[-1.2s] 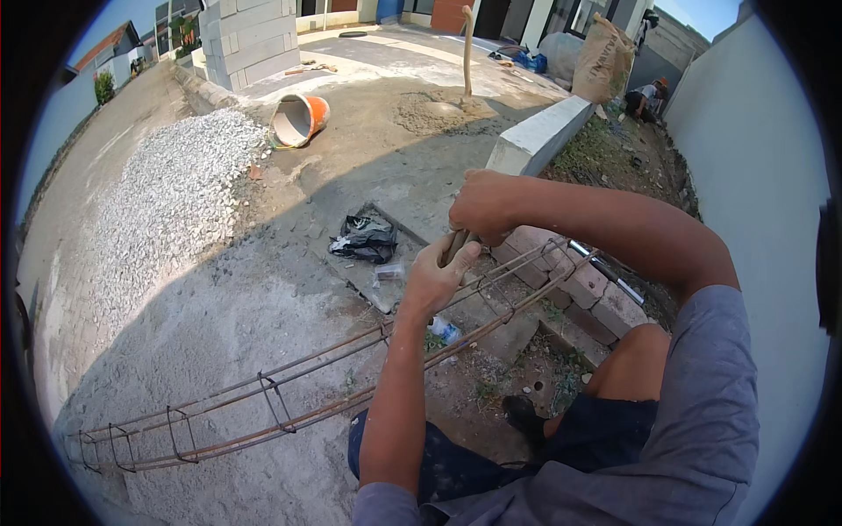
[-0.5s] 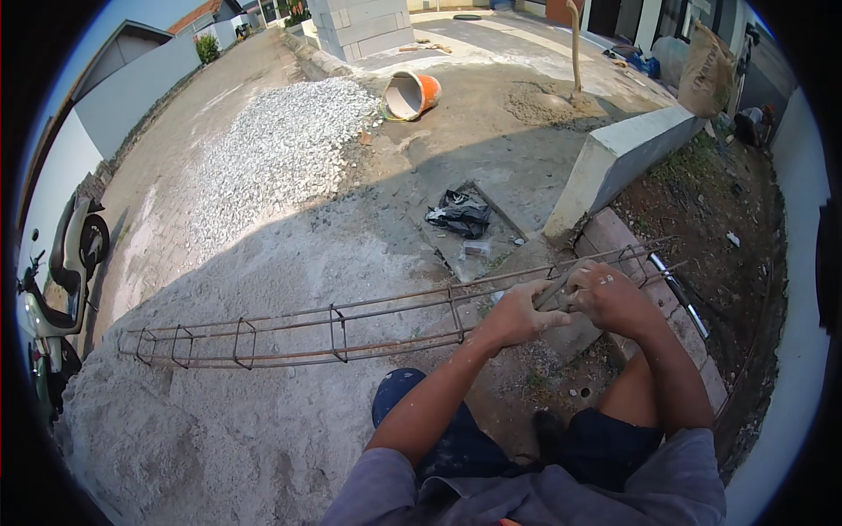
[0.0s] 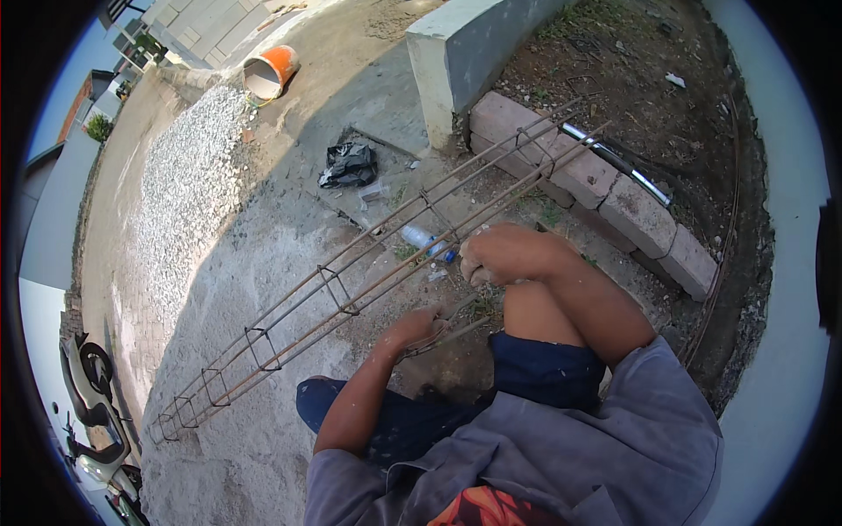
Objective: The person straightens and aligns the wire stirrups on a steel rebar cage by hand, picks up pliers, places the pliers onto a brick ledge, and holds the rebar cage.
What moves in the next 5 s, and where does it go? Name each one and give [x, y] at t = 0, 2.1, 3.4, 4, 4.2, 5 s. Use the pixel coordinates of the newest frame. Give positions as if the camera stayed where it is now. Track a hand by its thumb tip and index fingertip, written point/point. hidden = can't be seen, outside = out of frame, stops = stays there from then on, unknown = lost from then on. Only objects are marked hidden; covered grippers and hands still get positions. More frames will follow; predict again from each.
steel rebar cage: [382, 256] [289, 328] [276, 293] [327, 237] [363, 228] [365, 224]
metal pliers: [445, 329] [428, 314] stops
left hand: [446, 324]/[439, 314] [369, 302]/[366, 298] [237, 333]/[242, 324] [281, 277]/[296, 267] [298, 270]/[315, 270] [371, 293]/[364, 288]
right hand: [481, 277]/[468, 278] [359, 124]/[355, 112] [368, 228]/[339, 206] [437, 137]/[414, 118] [445, 156]/[428, 138] [377, 232]/[364, 209]

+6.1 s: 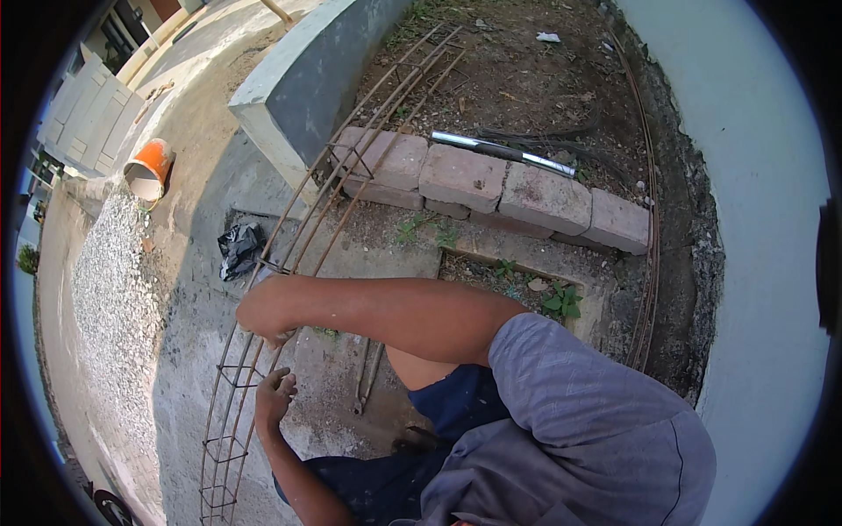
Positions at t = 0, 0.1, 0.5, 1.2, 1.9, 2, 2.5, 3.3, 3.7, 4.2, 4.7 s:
left hand: [292, 375]/[289, 372] [293, 375]/[290, 371] [297, 372]/[292, 368] [300, 369]/[294, 364] [300, 368]/[295, 364] [300, 368]/[295, 364] [304, 367]/[298, 364] [308, 363]/[301, 359] stops
right hand: [284, 342]/[273, 328] [284, 344]/[273, 329] [289, 343]/[283, 328] [297, 332]/[288, 321] [301, 348]/[290, 329] [302, 346]/[291, 328] [305, 344]/[294, 329] [306, 340]/[292, 318] [306, 334]/[285, 315] [306, 325]/[288, 306] outside

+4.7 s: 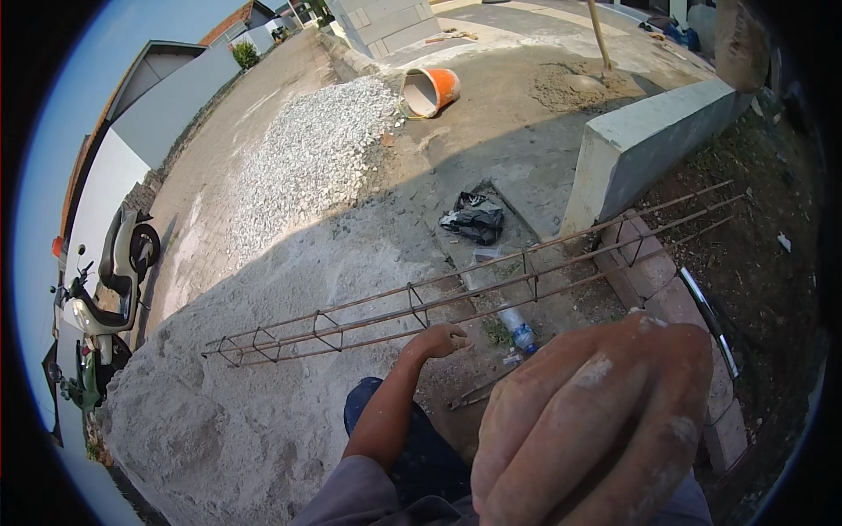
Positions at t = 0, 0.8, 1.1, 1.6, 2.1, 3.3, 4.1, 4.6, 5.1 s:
left hand: [468, 343]/[462, 336] [465, 335]/[458, 331] [461, 316]/[457, 309] [456, 301]/[440, 271] [439, 282]/[438, 269] [427, 294]/[421, 272] [430, 304]/[428, 278] [435, 300]/[428, 277] [436, 301]/[432, 279]
right hand: [577, 519]/[544, 515] [533, 347]/[497, 313] [534, 290]/[521, 244] [531, 281]/[521, 248] [535, 268]/[520, 242] [542, 262]/[528, 240] [543, 263]/[530, 243] [544, 262]/[528, 243] [555, 257]/[538, 239]

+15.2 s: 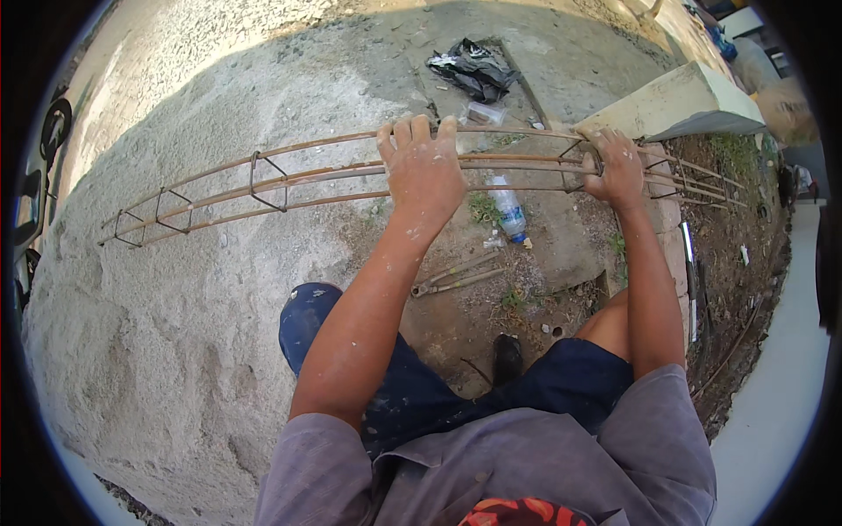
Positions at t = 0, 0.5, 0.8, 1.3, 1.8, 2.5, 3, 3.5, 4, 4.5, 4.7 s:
left hand: [444, 154]/[449, 118] [430, 152]/[435, 116] [425, 149]/[429, 116] [424, 148]/[429, 117] [428, 151]/[431, 120] [430, 154]/[434, 120] [429, 151]/[432, 119] [431, 153]/[434, 121] [430, 151]/[434, 121] stops
right hand: [592, 156]/[585, 129] [571, 164]/[569, 131] [567, 170]/[565, 133] [562, 172]/[560, 132] [552, 174]/[555, 127] [554, 164]/[556, 133] [551, 163]/[554, 132] stops

